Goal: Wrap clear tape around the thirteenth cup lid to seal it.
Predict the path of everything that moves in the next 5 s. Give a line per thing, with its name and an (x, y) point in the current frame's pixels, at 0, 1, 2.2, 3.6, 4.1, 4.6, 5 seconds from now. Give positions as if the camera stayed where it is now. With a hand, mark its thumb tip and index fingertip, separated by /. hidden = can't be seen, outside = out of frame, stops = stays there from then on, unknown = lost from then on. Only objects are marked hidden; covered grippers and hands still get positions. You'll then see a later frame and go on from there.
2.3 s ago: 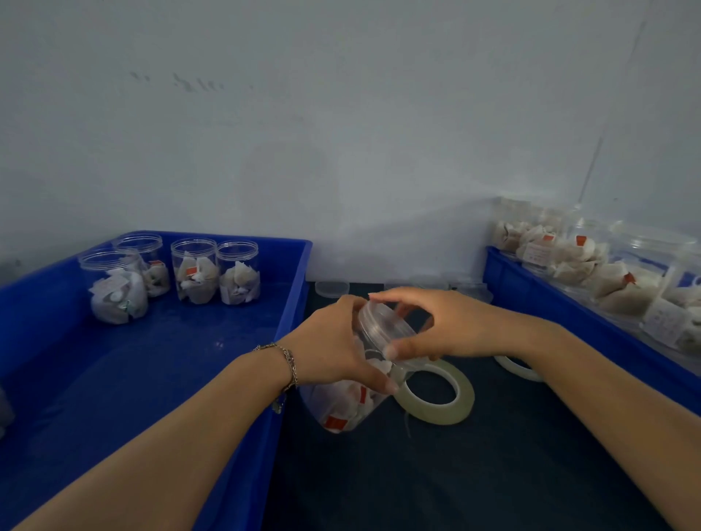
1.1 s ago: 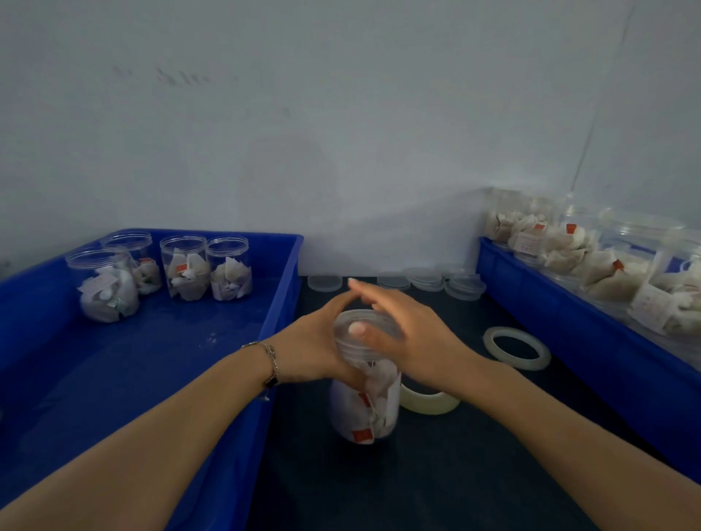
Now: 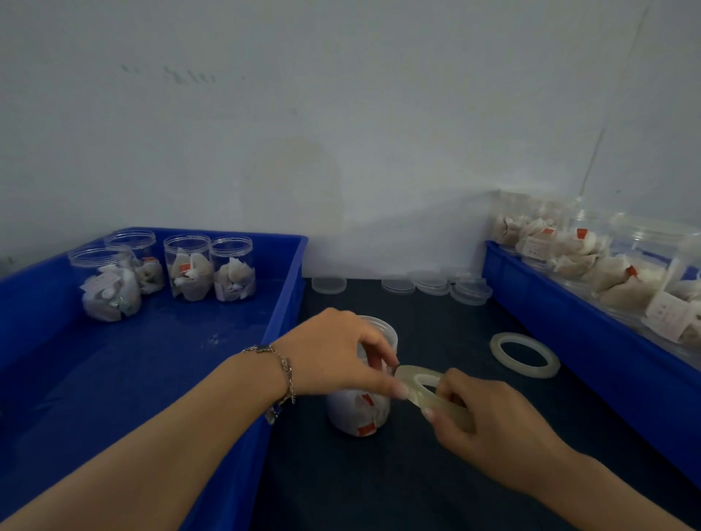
clear plastic cup of tea bags: (360, 389) (360, 389) (360, 389) (360, 389) (364, 383) (381, 383) (367, 381)
clear plastic lid: (367, 332) (367, 332) (367, 332) (367, 332) (366, 335) (387, 312) (387, 300)
wide yellowish roll of clear tape: (435, 394) (449, 372) (447, 369) (437, 370) (435, 360) (461, 346) (466, 346)
left hand: (409, 390)/(402, 368) (391, 384)/(369, 382) (356, 373)/(327, 376) (343, 377)/(347, 274) (396, 384)/(349, 275) (396, 352)/(377, 286) (377, 348)/(373, 293)
right hand: (421, 416)/(438, 416) (429, 390)/(431, 318) (425, 378)/(439, 309) (413, 369)/(421, 307) (410, 363)/(422, 298) (444, 336)/(439, 303) (465, 322)/(447, 291)

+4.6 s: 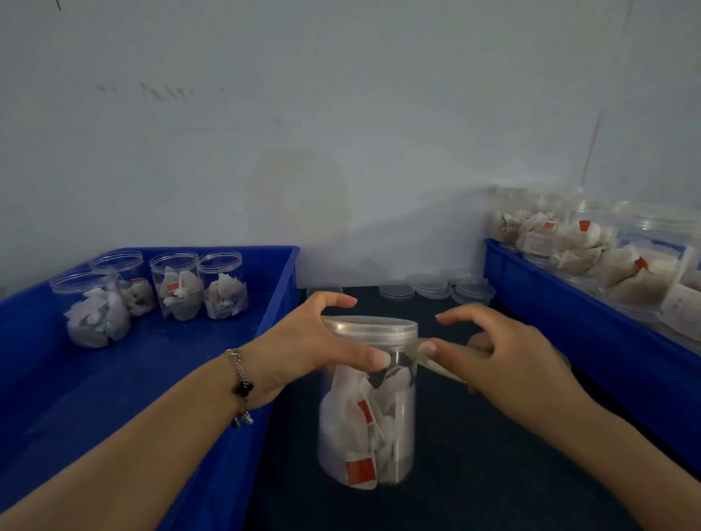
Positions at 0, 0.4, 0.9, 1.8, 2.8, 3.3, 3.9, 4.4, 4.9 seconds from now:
clear plastic cup of tea bags: (368, 407) (347, 410) (353, 402) (374, 402) (337, 380) (321, 376) (325, 360) (339, 368) (343, 388)
clear plastic lid: (369, 328) (362, 318) (362, 304) (379, 312) (345, 308) (340, 304) (344, 280) (358, 282) (379, 296)
wide yellowish roll of clear tape: (455, 361) (458, 363) (446, 336) hidden (397, 343) (441, 380) (456, 322) (438, 334) (428, 389)
left hand: (381, 373)/(363, 298) (347, 376)/(357, 306) (341, 362)/(365, 306) (382, 345)/(352, 289) (371, 319)/(350, 313) (368, 314)/(340, 303) (352, 289)/(345, 300) (348, 300)/(364, 303) (362, 286)/(389, 311)
right hand: (432, 353)/(430, 313) (453, 337)/(435, 301) (437, 319)/(417, 308) (401, 355)/(410, 266) (375, 353)/(389, 294) (422, 327)/(392, 310) (456, 321)/(434, 282) (423, 316)/(415, 282) (412, 333)/(373, 340)

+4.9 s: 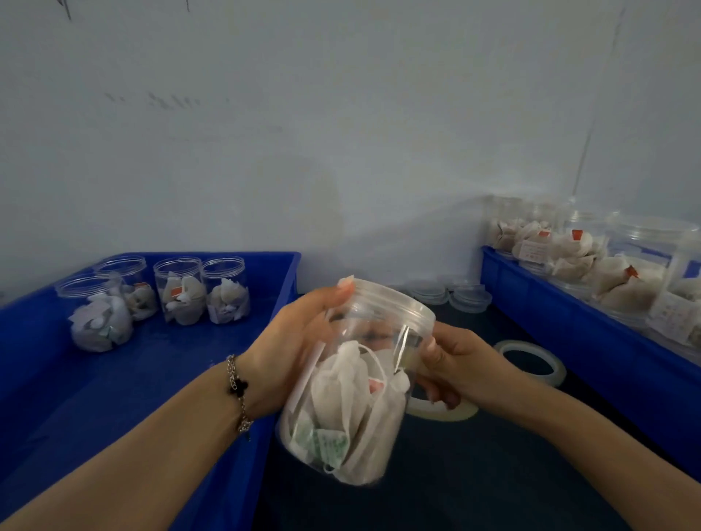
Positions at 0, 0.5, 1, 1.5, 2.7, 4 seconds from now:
clear plastic cup of tea bags: (353, 389) (353, 370) (346, 380) (331, 369) (390, 396) (385, 418)
clear plastic lid: (387, 301) (374, 304) (355, 310) (336, 298) (387, 313) (379, 351)
wide yellowish roll of clear tape: (433, 389) (451, 385) (469, 387) (450, 311) (467, 383) (469, 331)
left hand: (371, 292)/(394, 315) (345, 289)/(354, 303) (393, 354)/(331, 258) (384, 328)/(318, 270) (400, 353)/(389, 298) (397, 405)/(381, 301)
right hand: (418, 336)/(380, 343) (399, 324)/(394, 358) (395, 325)/(401, 343) (418, 315)/(430, 304) (423, 312)/(398, 312) (427, 348)/(401, 304)

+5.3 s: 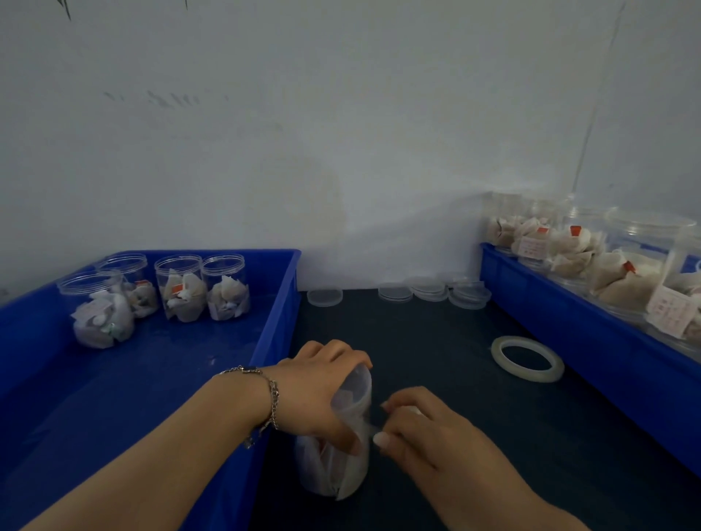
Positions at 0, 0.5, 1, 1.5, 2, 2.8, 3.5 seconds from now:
clear plastic cup of tea bags: (334, 443) (337, 448) (338, 452) (338, 453) (334, 453) (335, 444) (349, 436)
clear plastic lid: (342, 390) (347, 393) (348, 396) (348, 397) (345, 397) (342, 383) (356, 379)
wide yellowish roll of clear tape: (411, 416) (406, 388) (413, 413) (464, 357) (432, 376) (444, 387) (434, 359)
left hand: (363, 448)/(380, 365) (372, 445)/(385, 367) (385, 431)/(388, 389) (374, 439)/(392, 389) (372, 439)/(387, 392) (388, 407)/(353, 350) (402, 401)/(379, 345)
right hand: (371, 430)/(370, 427) (368, 404)/(385, 400) (386, 449)/(376, 410) (418, 377)/(397, 359) (387, 437)/(379, 413) (388, 401)/(387, 414) (386, 393)/(397, 413)

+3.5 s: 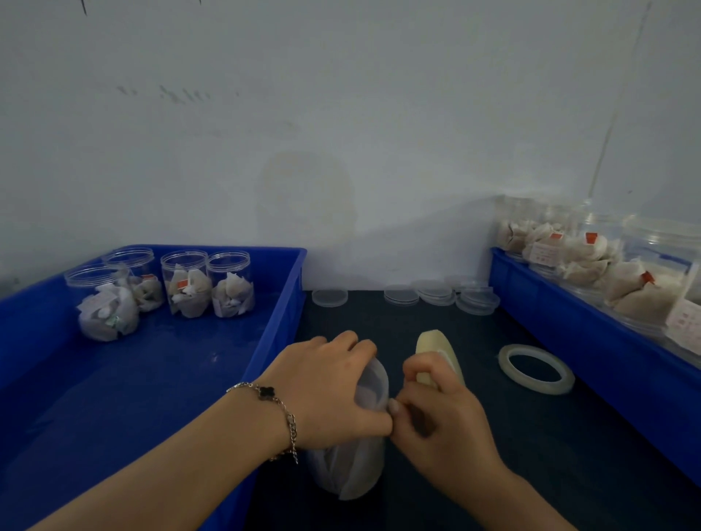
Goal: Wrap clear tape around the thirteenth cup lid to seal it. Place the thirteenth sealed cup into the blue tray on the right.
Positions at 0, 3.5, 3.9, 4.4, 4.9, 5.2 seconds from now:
clear plastic cup of tea bags: (348, 443) (335, 445) (335, 445) (329, 444) (386, 376) (511, 198)
clear plastic lid: (357, 384) (346, 388) (346, 387) (341, 387) (394, 322) (518, 114)
wide yellowish roll of clear tape: (439, 367) (433, 406) stops
left hand: (404, 410)/(383, 350) (379, 436)/(385, 362) (388, 432)/(383, 363) (385, 434)/(375, 342) (471, 386)/(436, 299) (556, 167)/(506, 146)
right hand: (388, 401)/(399, 421) (321, 469)/(356, 373) (322, 487)/(355, 376) (331, 486)/(355, 389) (395, 383)/(418, 288) (475, 164)/(508, 72)

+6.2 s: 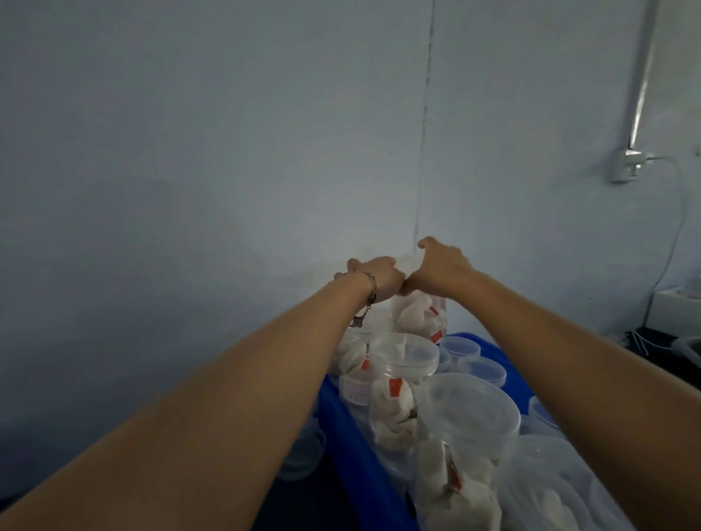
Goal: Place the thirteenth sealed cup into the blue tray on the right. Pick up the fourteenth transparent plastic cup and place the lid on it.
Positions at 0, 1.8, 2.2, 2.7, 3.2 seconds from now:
left hand: (396, 283)/(393, 269) (360, 381)/(346, 393) outside/(77, 504) unknown
right hand: (393, 290)/(419, 251) (380, 315)/(380, 303) (58, 479)/(73, 455) unknown

